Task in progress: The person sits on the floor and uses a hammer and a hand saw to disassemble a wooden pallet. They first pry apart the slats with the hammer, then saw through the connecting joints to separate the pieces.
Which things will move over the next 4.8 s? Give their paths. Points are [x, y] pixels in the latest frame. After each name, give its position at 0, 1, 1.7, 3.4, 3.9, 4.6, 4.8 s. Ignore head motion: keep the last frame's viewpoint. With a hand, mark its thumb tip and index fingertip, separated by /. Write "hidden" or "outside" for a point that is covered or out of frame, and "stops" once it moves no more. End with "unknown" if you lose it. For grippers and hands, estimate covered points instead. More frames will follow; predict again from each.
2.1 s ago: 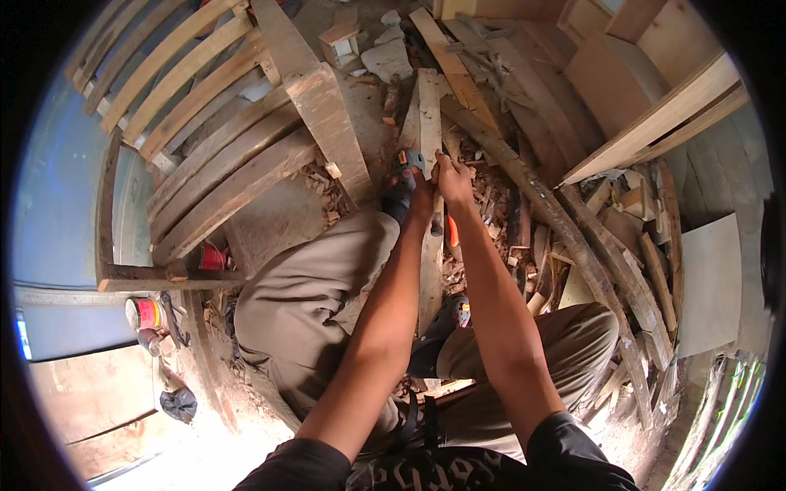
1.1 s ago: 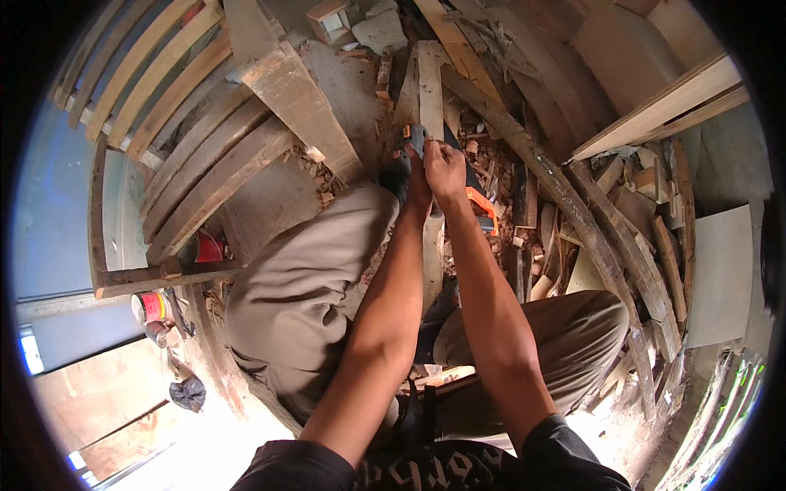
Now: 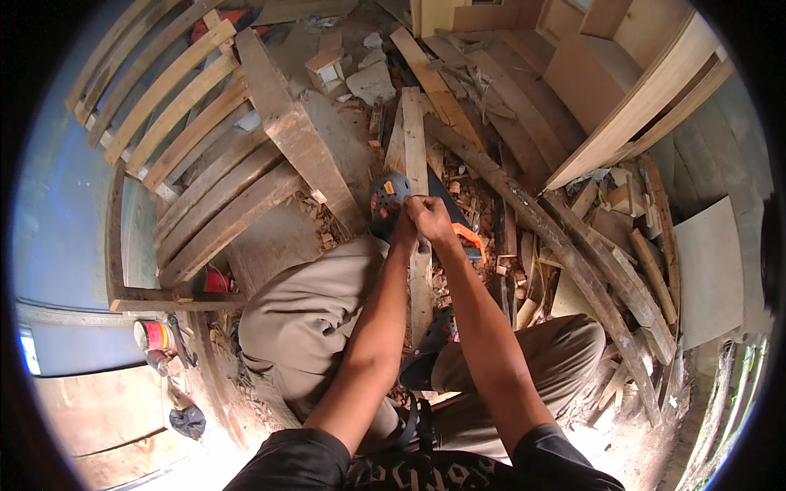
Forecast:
weathered wooden plank: [421, 252] [421, 252] [421, 252] [383, 255] [402, 246] [407, 274] [401, 261]
claw hammer with wooden handle: hidden hidden [414, 224] [427, 337] [434, 347] [426, 279] [412, 254]
left hand: [408, 199]/[415, 199] [398, 207]/[410, 211] [404, 213]/[417, 218] [383, 278]/[382, 281] [410, 288]/[402, 283] [424, 304]/[417, 300] [424, 305]/[408, 297]
right hand: [408, 196]/[410, 216] [401, 198]/[401, 208] [400, 219]/[401, 229] [451, 297]/[443, 312] [475, 332]/[463, 344] [440, 236]/[433, 247] [414, 208]/[419, 224]

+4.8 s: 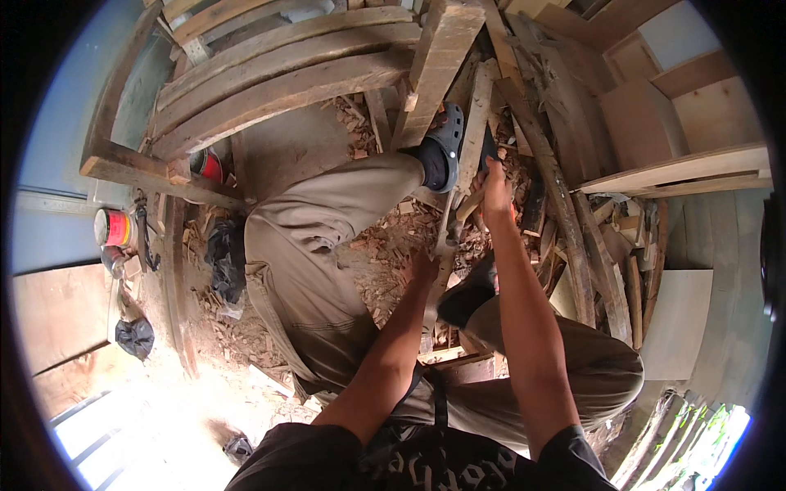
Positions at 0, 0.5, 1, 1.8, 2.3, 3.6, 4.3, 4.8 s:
weathered wooden plank: [454, 209] [478, 179] stops
claw hammer with wooden handle: [468, 206] [473, 206] [467, 195] [472, 193] [461, 208] [480, 212] [471, 203] [455, 251]
left hand: [437, 261]/[422, 248] [455, 231]/[442, 223] [461, 217]/[453, 200] [459, 193]/[456, 188] [453, 169]/[473, 189] [463, 195]/[474, 214] [469, 213]/[481, 222] [444, 245]/[446, 254]
right hand: [488, 166]/[485, 182] [485, 147]/[475, 168] [483, 139]/[475, 156] [485, 145]/[478, 164] [485, 176]/[473, 188] [499, 173]/[474, 210] [477, 214]/[467, 230] [436, 272]/[439, 262]

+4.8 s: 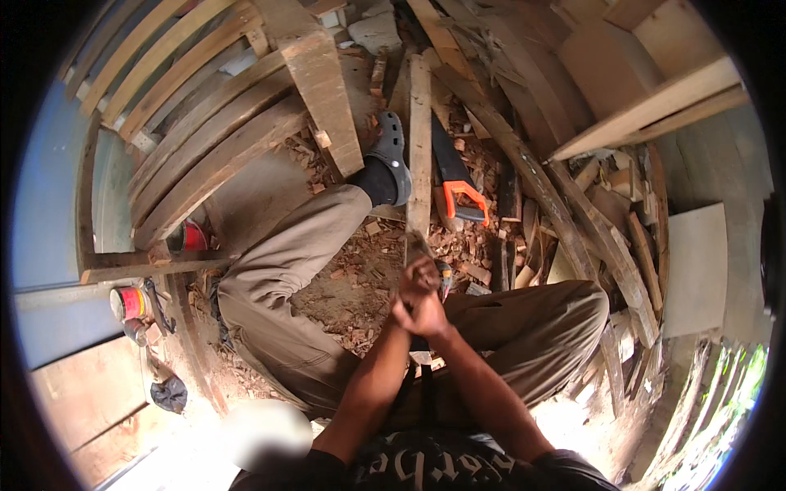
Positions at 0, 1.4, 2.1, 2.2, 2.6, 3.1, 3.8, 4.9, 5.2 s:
weathered wooden plank: [419, 203] [419, 203] [419, 203] [419, 203] [419, 203] [415, 189] [429, 148] [447, 184] [434, 180]
claw hammer with wooden handle: [424, 258] [474, 255] [448, 187] [444, 175] [434, 133] [434, 140] [464, 144] stops
left hand: [417, 250]/[422, 259] [399, 243]/[377, 227] [447, 200]/[438, 179] [440, 198]/[430, 182] [423, 211]/[422, 206] [401, 143]/[415, 149] [435, 111]/[468, 123] [404, 123]/[432, 147] [397, 67]/[430, 97]
right hand: [399, 290]/[401, 279] [464, 264]/[460, 270] [440, 151]/[443, 165] [440, 130]/[443, 144] [427, 90]/[432, 98] [445, 85]/[440, 107] [484, 106]/[473, 126] [479, 90]/[466, 103] [479, 82]/[464, 107]

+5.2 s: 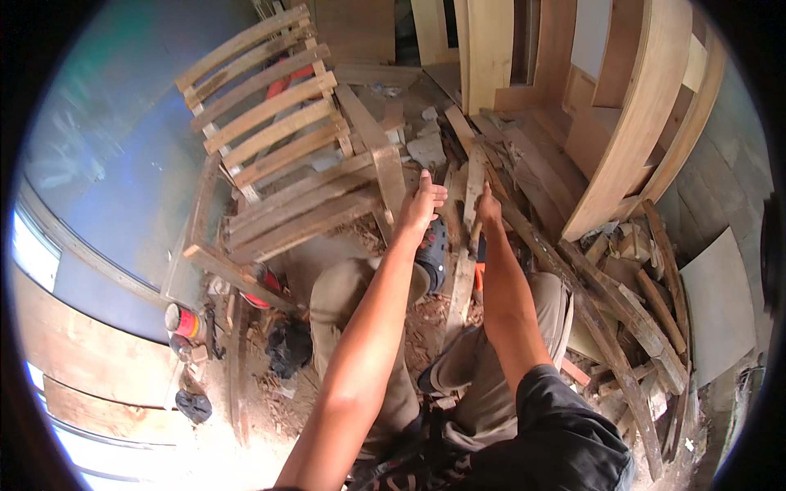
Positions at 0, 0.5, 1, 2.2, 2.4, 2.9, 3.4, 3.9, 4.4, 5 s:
weathered wooden plank: [467, 258] [467, 258] [467, 258] [467, 258] [467, 258] [467, 258] [467, 258] [467, 258] [467, 258] [438, 303]
claw hammer with wooden handle: [476, 230] [464, 236] [456, 231] [446, 236] [451, 238] [441, 230] [451, 273] [471, 297] [454, 324] [480, 334]
left hand: [418, 172]/[441, 191] [433, 154]/[445, 172] [438, 179]/[435, 195] [435, 197]/[427, 207] [438, 198]/[450, 212] [429, 215]/[447, 224] [431, 261]/[447, 267] [446, 294]/[455, 297] [429, 298]/[438, 298] [446, 352]/[428, 346]
right hand: [479, 184]/[471, 204] [473, 193]/[465, 208] [465, 197]/[458, 206] [451, 202]/[443, 213] [455, 203]/[449, 215] [447, 216]/[441, 226] [464, 269]/[455, 278] [483, 273]/[482, 291] [468, 307]/[469, 326] [490, 313]/[486, 329]

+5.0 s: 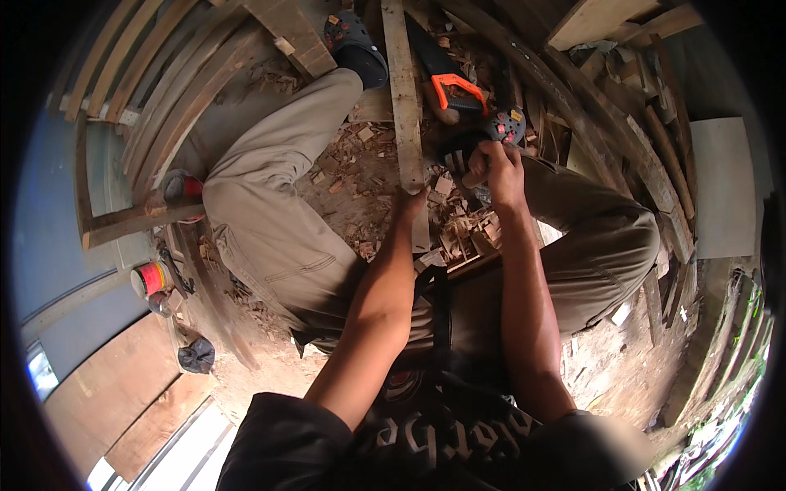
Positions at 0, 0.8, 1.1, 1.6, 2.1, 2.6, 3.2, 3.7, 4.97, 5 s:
weathered wooden plank: [407, 129] [419, 106] [386, 85] [368, 47] [387, 70] [409, 69] [413, 65] [434, 63] [351, 86] [352, 85]
claw hammer with wooden handle: [474, 174] [503, 167] [492, 160] [450, 195] [477, 212] [526, 248] [574, 381] [556, 394] [466, 307] [468, 307]
left hand: [429, 187]/[405, 182] [422, 104]/[433, 115] [368, 76]/[410, 73] [330, 45]/[367, 29] [357, 61]/[414, 69] [375, 59]/[425, 67] [379, 60]/[428, 61] [402, 49]/[449, 52] [352, 99]/[359, 93] [354, 96]/[363, 91]
right hand: [485, 143]/[482, 167] [529, 131]/[523, 146] [510, 132]/[499, 152] [437, 176]/[439, 188] [460, 241]/[461, 234] [497, 253]/[496, 253] [523, 399]/[500, 346] [502, 384]/[500, 347] [447, 318]/[445, 306] [449, 317]/[447, 304]

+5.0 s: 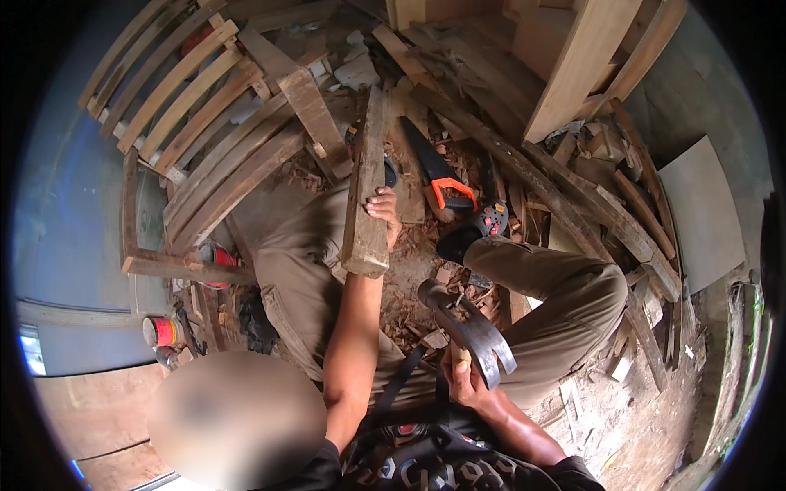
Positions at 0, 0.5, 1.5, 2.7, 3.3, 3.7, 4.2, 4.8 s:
weathered wooden plank: [370, 184] [421, 163] [419, 180] [419, 185] [413, 186] [405, 189] [386, 187] [378, 187]
claw hammer with wooden handle: [462, 354] [521, 341] [509, 295] [485, 273] [489, 276] [492, 294] [481, 309] [450, 318]
left hand: [373, 193]/[379, 189] [416, 156]/[437, 152] [435, 200]/[432, 203] [432, 218]/[430, 219] [429, 208]/[432, 216] [391, 201]/[428, 198] [379, 197]/[401, 179] [376, 191]/[393, 171]
right hand: [446, 361]/[445, 353] [487, 342]/[486, 326] [489, 297]/[491, 312] [468, 269]/[470, 281] [469, 273]/[470, 277] [478, 296]/[477, 312] [467, 312]/[467, 329] [439, 329]/[447, 343]

